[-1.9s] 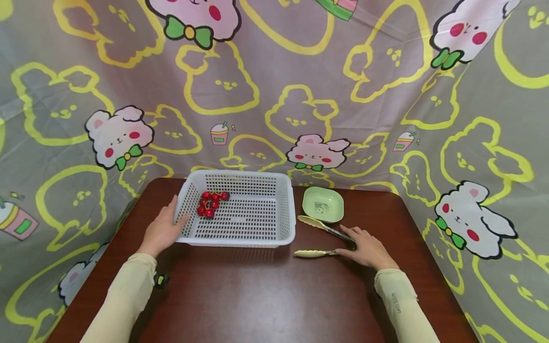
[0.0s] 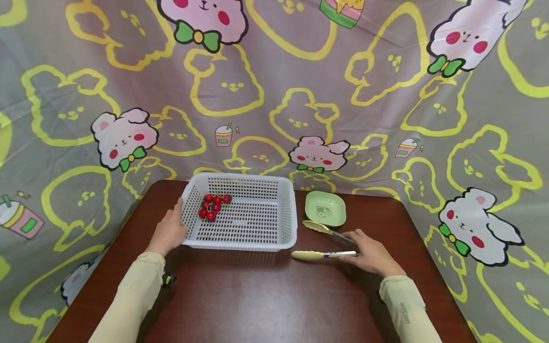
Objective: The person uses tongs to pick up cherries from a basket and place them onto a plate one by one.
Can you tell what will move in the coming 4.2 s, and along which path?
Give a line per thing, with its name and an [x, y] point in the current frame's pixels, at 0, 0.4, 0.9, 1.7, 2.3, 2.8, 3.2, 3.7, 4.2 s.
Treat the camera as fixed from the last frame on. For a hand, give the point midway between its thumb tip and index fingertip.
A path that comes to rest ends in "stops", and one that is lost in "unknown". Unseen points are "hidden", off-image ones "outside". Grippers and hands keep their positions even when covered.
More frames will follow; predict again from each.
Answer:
metal tongs with yellow tips: [331, 243] [335, 243] [339, 237] [334, 224] [324, 217] [311, 214] [301, 211] [289, 208] [273, 206]
right hand: [341, 249] [347, 250] [354, 245] [347, 231] [335, 224] [322, 219] [312, 217] [297, 212] [281, 209]

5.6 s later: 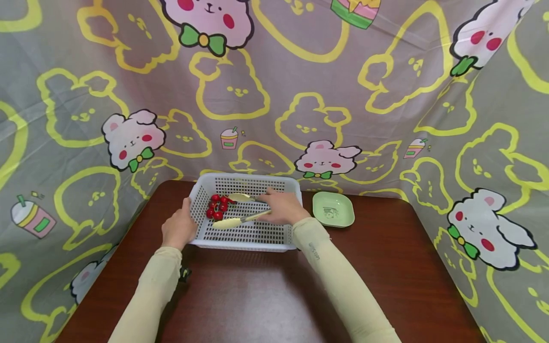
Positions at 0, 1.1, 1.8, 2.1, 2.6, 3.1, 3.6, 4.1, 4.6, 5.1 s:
metal tongs with yellow tips: [250, 209] [243, 213] [242, 212] [242, 212] [242, 211] [245, 206] [251, 205] [259, 203] [265, 202] [272, 203]
red cherry: [218, 216] [218, 216] [218, 216] [219, 214] [218, 213] [220, 206] [222, 205] [232, 200] [236, 198] [243, 196]
right hand: [255, 210] [248, 214] [248, 214] [248, 213] [248, 213] [252, 208] [260, 206] [268, 205] [275, 206] [283, 207]

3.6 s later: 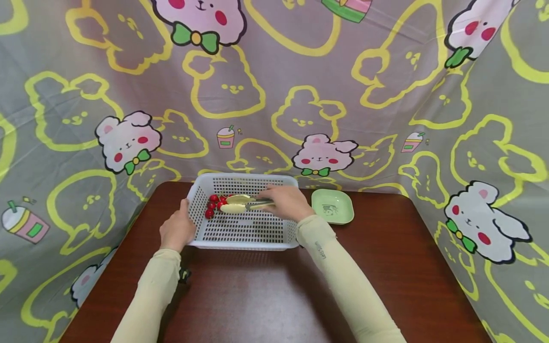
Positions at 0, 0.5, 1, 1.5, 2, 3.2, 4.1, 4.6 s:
metal tongs with yellow tips: [249, 204] [257, 202] [263, 200] [270, 201] [278, 200] [299, 198] [320, 196] [332, 195]
red cherry: [220, 205] [230, 200] [234, 198] [241, 195] [248, 194] [267, 189] [289, 184] [301, 182]
right hand: [258, 205] [267, 204] [273, 204] [281, 205] [288, 205] [310, 204] [332, 203] [344, 203]

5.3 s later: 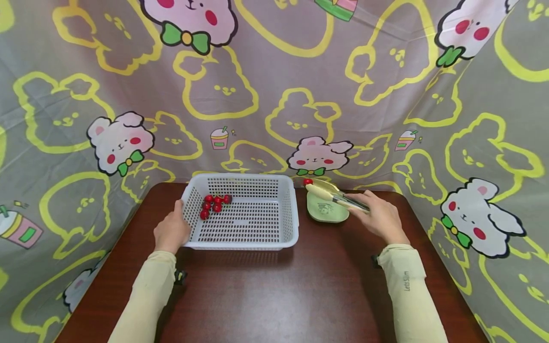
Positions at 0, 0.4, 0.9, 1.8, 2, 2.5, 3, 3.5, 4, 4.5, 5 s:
metal tongs with yellow tips: [337, 196] [340, 198] [341, 201] [339, 204] [339, 204] [337, 206] [337, 206] [340, 199] [334, 192] [319, 191] [293, 191]
red cherry: [308, 182] [311, 184] [315, 188] [315, 194] stops
right hand: [348, 203] [351, 205] [353, 209] [349, 211] [349, 211] [347, 213] [347, 213] [351, 207] [344, 200] [329, 198] [304, 196]

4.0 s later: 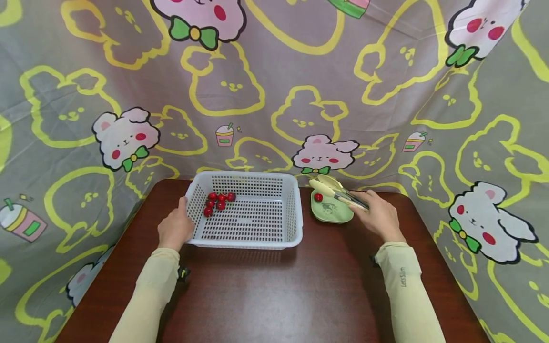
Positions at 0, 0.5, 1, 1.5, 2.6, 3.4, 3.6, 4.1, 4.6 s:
metal tongs with yellow tips: [339, 192] [324, 191] [298, 190] [271, 191] [244, 197] [241, 202] stops
right hand: [350, 200] [334, 198] [309, 196] [283, 194] [255, 198] [248, 204] stops

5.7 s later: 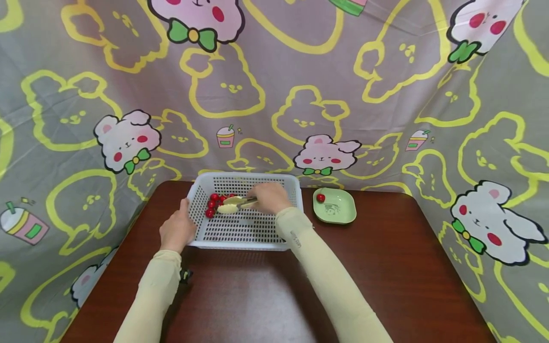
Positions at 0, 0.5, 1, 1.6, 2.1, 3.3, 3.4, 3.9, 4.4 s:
metal tongs with yellow tips: [241, 203] [244, 201] [254, 201] [266, 202] [276, 202] [297, 200] [300, 200] [312, 197] [321, 196]
red cherry: [219, 204] [220, 200] [229, 199] [240, 198] [249, 197] [270, 193] [272, 192] [283, 189] [293, 185]
right hand: [249, 204] [252, 202] [263, 202] [275, 204] [286, 206] [308, 205] [310, 205] [322, 204] [331, 202]

